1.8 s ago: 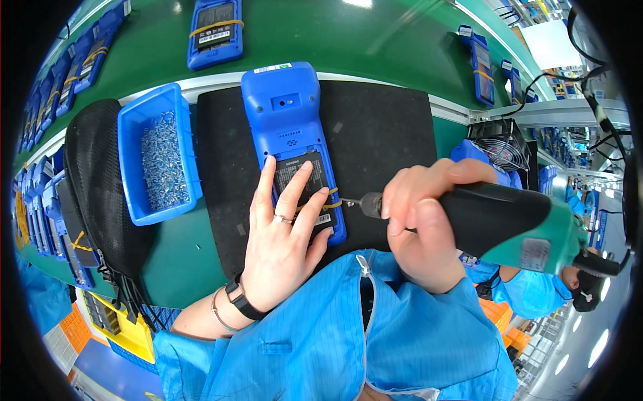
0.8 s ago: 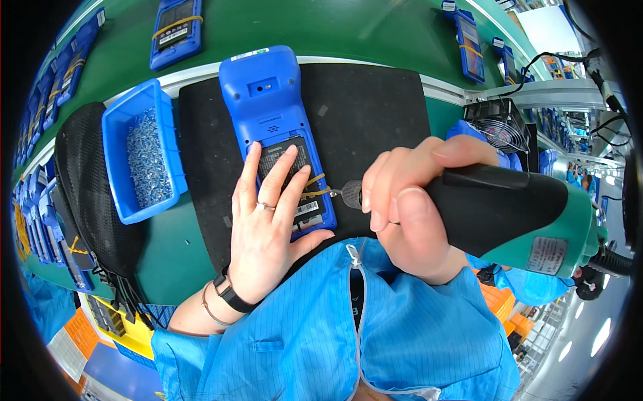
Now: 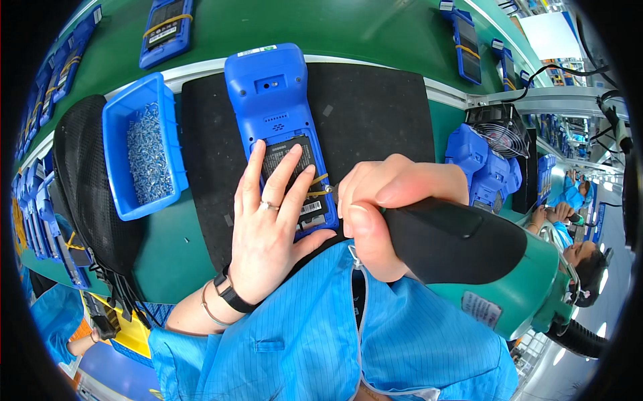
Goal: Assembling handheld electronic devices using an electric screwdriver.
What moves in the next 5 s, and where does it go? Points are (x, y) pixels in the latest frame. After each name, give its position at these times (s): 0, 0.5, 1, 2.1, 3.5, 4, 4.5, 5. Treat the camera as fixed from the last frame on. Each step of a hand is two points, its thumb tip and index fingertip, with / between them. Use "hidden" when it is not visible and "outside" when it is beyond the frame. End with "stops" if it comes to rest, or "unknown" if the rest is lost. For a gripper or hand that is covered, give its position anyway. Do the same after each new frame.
green and black electric screwdriver: (462, 256) (496, 234) (491, 254) (490, 265) (488, 262) (493, 261) (479, 253) (474, 259)
left hand: (312, 231)/(308, 172) (315, 234)/(310, 173) (319, 236)/(316, 175) (298, 206)/(291, 206) (150, 149)/(148, 149) (327, 255)/(331, 179) unknown
right hand: (348, 208)/(378, 186) (412, 209)/(449, 183) (421, 251)/(459, 199) (402, 262)/(453, 225) (415, 255)/(452, 223) (417, 260)/(462, 225) (397, 247)/(437, 211) (390, 256)/(432, 220)

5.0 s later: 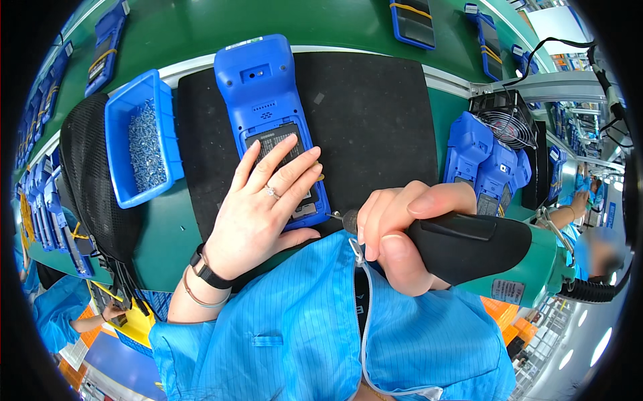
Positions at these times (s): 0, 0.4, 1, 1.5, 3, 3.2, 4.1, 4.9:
green and black electric screwdriver: (464, 249) (466, 249) (473, 240) (473, 240) (454, 258) (444, 268) (465, 247) (465, 244)
right hand: (370, 243)/(411, 202) (373, 239)/(416, 198) (387, 237)/(430, 194) (389, 238)/(437, 195) (354, 241)/(383, 216) (356, 232)/(380, 215) (376, 217)/(398, 188) (373, 225)/(398, 207)

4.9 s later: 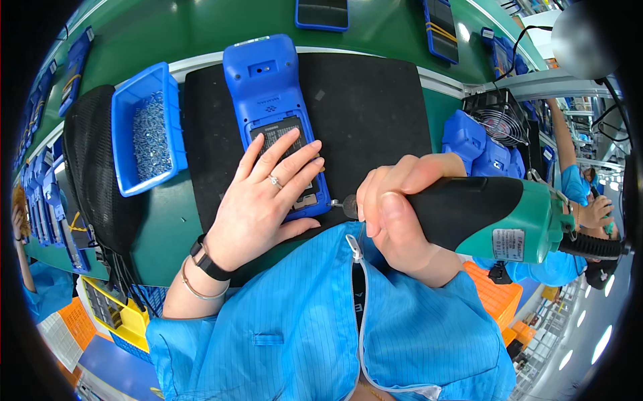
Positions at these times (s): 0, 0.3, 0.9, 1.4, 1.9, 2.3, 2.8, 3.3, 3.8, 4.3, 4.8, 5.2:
green and black electric screwdriver: (466, 215) (482, 215) (485, 219) (470, 226) (429, 237) (413, 252) (384, 287) (392, 274) (451, 215) (487, 213) (463, 190) (462, 186)
right hand: (379, 203)/(402, 182) (397, 205)/(424, 183) (417, 215)/(441, 166) (383, 219)/(409, 168) (327, 226)/(338, 181) (310, 226)/(315, 187) (282, 249)/(284, 228) (291, 240)/(304, 222) (348, 210)/(369, 173) (430, 202)/(456, 171) (414, 185)/(428, 158) (412, 183)/(430, 157)

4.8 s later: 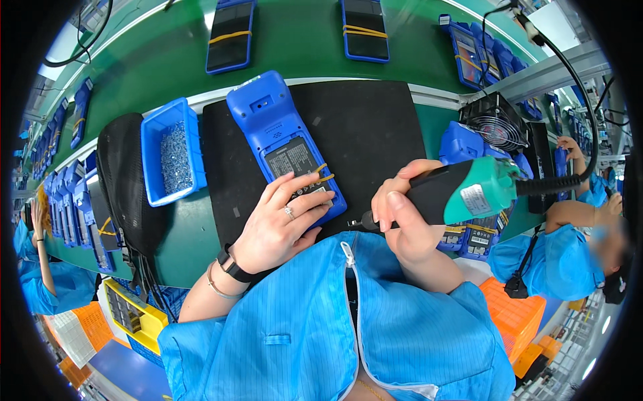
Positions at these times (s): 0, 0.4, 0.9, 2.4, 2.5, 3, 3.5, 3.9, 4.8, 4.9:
green and black electric screwdriver: (442, 195) (443, 192) (459, 198) (473, 197) (470, 193) (460, 193) (456, 196) (447, 186) (454, 177) (451, 178)
left hand: (313, 231)/(328, 211) (318, 232)/(328, 210) (334, 238)/(334, 221) (175, 165)/(170, 144) (203, 173)/(202, 147) (197, 239)/(197, 228) (200, 233)/(199, 232) (203, 186)/(207, 147) (243, 137)/(267, 74) (246, 128)/(244, 62)
right hand: (394, 195)/(406, 168) (393, 193)/(408, 167) (411, 200)/(427, 171) (442, 190)/(454, 161) (432, 190)/(447, 161) (424, 190)/(435, 164) (418, 196)/(430, 169) (406, 188)/(419, 163) stops

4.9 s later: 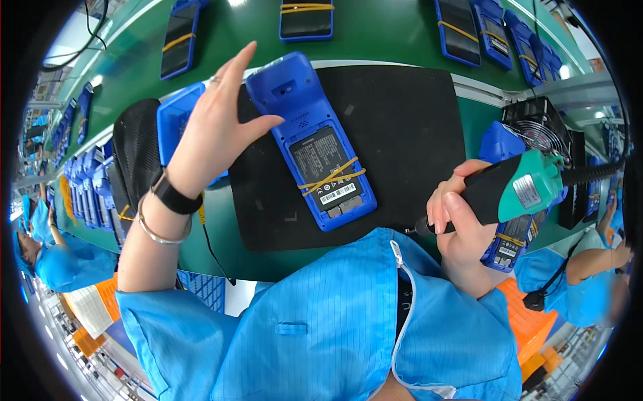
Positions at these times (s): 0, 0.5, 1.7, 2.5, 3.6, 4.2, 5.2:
green and black electric screwdriver: (490, 193) (488, 197) (372, 180) (392, 197) (483, 251) (495, 239) (501, 196)
blue handheld terminal with rubber band: (311, 139) (317, 142) (331, 135) (337, 134) (318, 139) (322, 138) (294, 18)
left hand: (270, 117)/(264, 45) (291, 115)/(277, 59) (310, 107)/(292, 53) (309, 106)/(295, 51) (298, 107)/(289, 52) (300, 107)/(290, 54) outside
right hand: (445, 197)/(458, 167) (437, 203)/(453, 168) (313, 181)/(328, 112) (318, 183)/(343, 150) (407, 214)/(433, 194) (416, 201)/(439, 188) (472, 183)/(488, 166)

